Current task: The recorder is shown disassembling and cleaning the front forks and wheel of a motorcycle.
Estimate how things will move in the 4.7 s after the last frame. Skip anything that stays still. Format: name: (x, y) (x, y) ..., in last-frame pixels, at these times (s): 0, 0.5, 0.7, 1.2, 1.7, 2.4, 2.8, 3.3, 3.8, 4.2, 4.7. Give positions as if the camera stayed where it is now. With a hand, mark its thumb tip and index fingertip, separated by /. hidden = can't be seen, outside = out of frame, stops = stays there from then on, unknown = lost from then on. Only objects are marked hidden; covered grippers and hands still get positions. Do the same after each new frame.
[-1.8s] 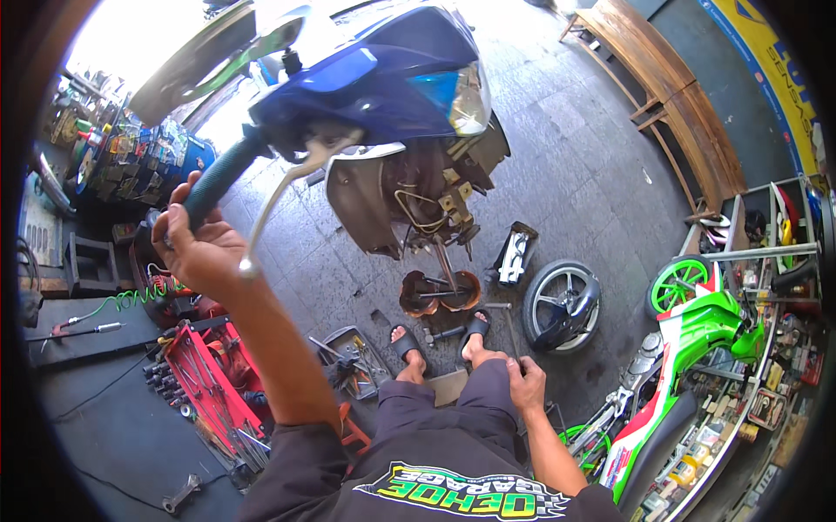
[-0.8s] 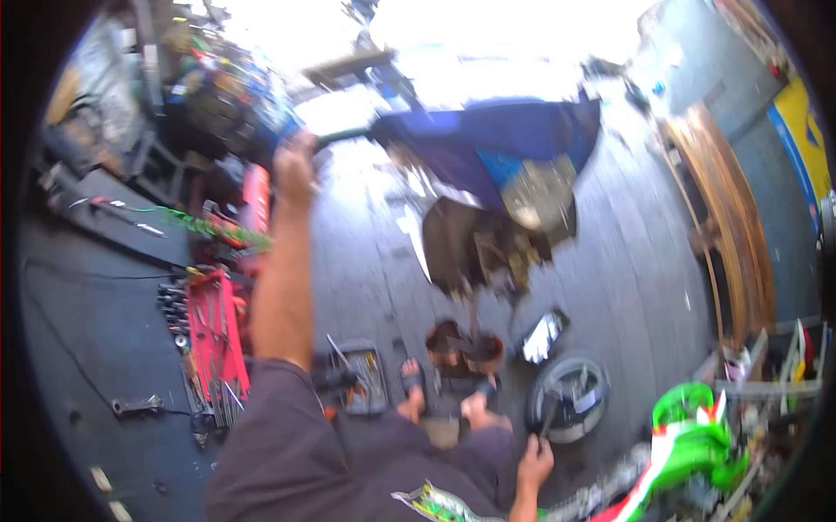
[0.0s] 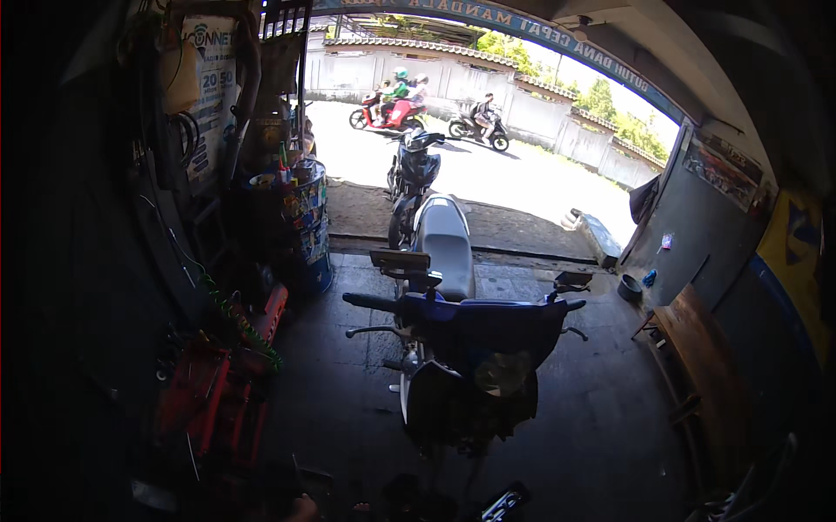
T-handle socket wrench: outside outside outside outside outside outside outside outside (295, 494) (275, 494) (318, 476)
dark grey rag: (286, 486) (286, 486) (286, 486) (286, 486) (286, 486) (286, 486) (286, 486) (286, 486) (286, 486) (293, 486) (335, 470)
left hand: (314, 489)/(309, 497) outside outside outside outside outside outside (296, 516)/(301, 519) (281, 492)/(289, 493) (269, 490)/(274, 493) (321, 484)/(319, 488)
right hand: outside outside outside outside outside outside outside outside outside (308, 493)/(311, 492) (324, 484)/(326, 483)

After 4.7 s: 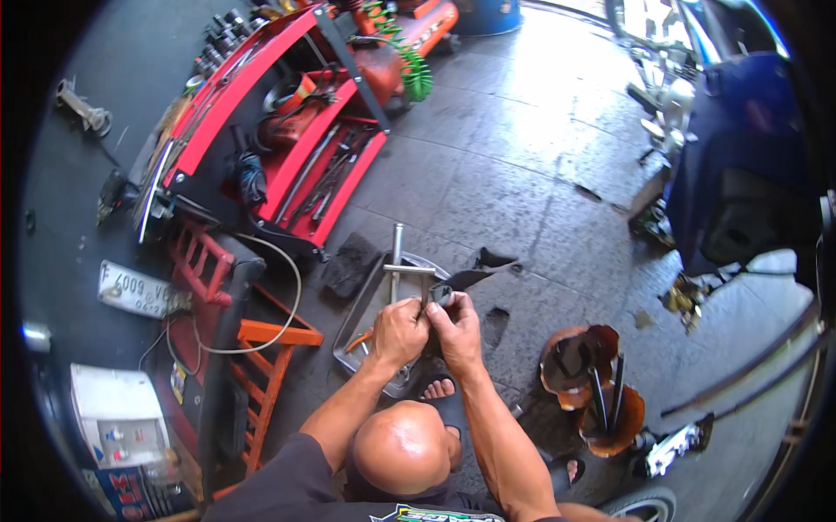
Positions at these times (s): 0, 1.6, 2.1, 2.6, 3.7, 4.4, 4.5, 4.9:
T-handle socket wrench: (421, 284) (231, 363) (312, 300) (379, 282) hidden hidden hidden hidden
dark grey rag: (468, 277) hidden (387, 335) hidden hidden hidden hidden hidden
left hand: (420, 305)/(413, 313) (115, 316)/(126, 304) (212, 252)/(217, 244) (371, 338)/(374, 333) (414, 344)/(411, 338) (465, 445)/(464, 437) (459, 473)/(460, 462) (466, 517)/(466, 506)
right hand: (428, 306)/(434, 304) (314, 323)/(322, 316) (407, 345)/(421, 339) (472, 407)/(474, 409) (450, 465)/(449, 459) outside outside outside

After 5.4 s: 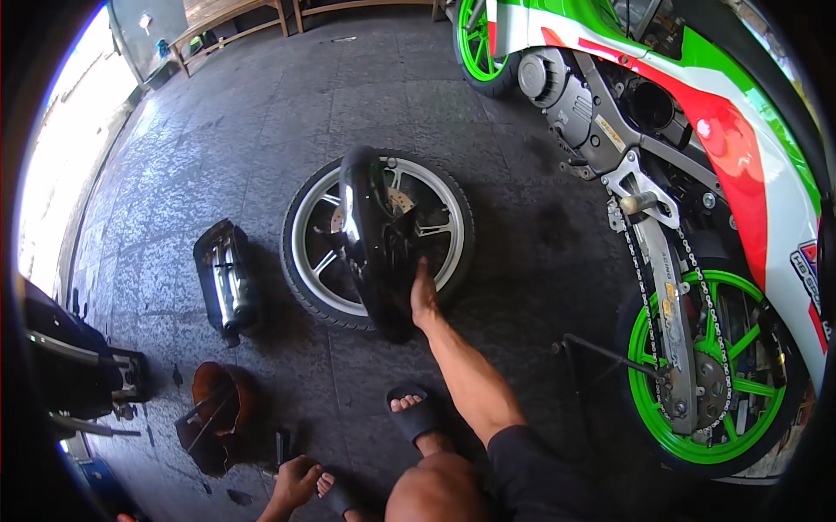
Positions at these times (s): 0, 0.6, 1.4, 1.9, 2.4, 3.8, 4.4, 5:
dark grey rag: hidden hidden hidden hidden hidden outside (251, 499) (234, 480)
glossy black front fender: (376, 241) (522, 254) (561, 282) (565, 269) hidden hidden hidden hidden
silver front wheel with brake disc: (378, 236) (378, 236) (378, 236) (378, 236) (372, 242) (303, 437) stops
right hand: (424, 258)/(413, 264) (553, 276)/(531, 264) (595, 305)/(581, 305) (536, 311)/(542, 302) (369, 330)/(370, 296) (331, 448)/(332, 421) (253, 502)/(252, 504) (243, 468)/(249, 482)

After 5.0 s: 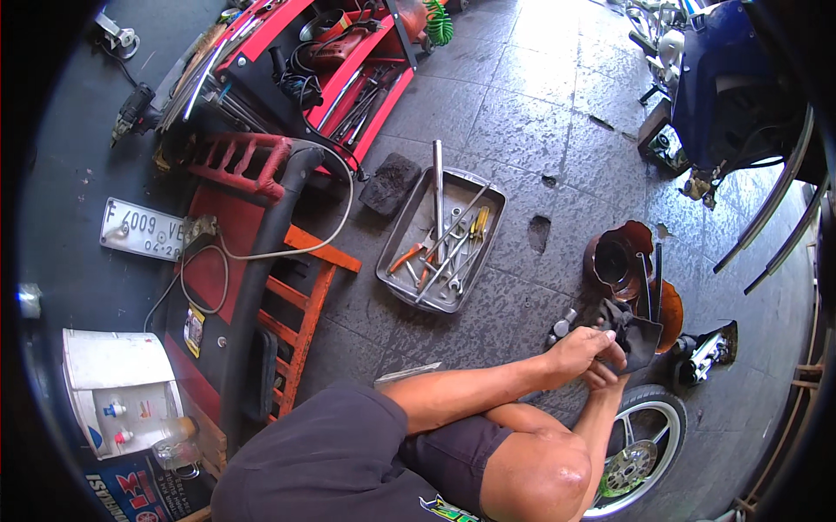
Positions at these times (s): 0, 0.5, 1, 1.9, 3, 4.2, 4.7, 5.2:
dark grey rag: (627, 337) (607, 327) (604, 343) (589, 344) (584, 359) (607, 372) (542, 309) (428, 253)
orange-handled screwdriver: (427, 269) (427, 269) (427, 269) (573, 333) (534, 354) (430, 244) (440, 264) (440, 264)
left hand: (611, 334)/(619, 359) (604, 314)/(585, 304) (606, 337)/(594, 310) (571, 343)/(574, 334) (521, 356)/(506, 355) (430, 246)/(419, 247) (531, 309)/(519, 299) (420, 258)/(402, 246)
right hand: (621, 338)/(606, 332) (620, 335)/(602, 310) (636, 342)/(620, 316) (582, 345)/(579, 336) (574, 336)/(574, 332) (616, 374)/(615, 373) (545, 342)/(522, 336) (628, 430)/(625, 445)

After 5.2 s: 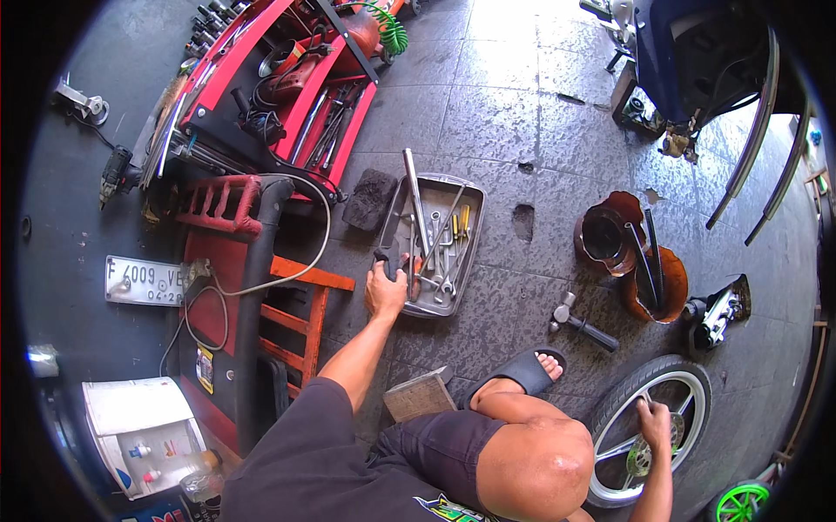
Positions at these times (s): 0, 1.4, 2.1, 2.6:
dark grey rag: (389, 265) (444, 281) stops
silver combination wrench: (441, 258) hidden (436, 261) (495, 294)
left hand: (399, 269)/(380, 261) (413, 240)/(409, 243) (437, 249)/(423, 250) (469, 303)/(468, 314)
right hand: (642, 402)/(643, 418) (658, 475)/(655, 480) (642, 494)/(638, 498) (645, 464)/(647, 462)

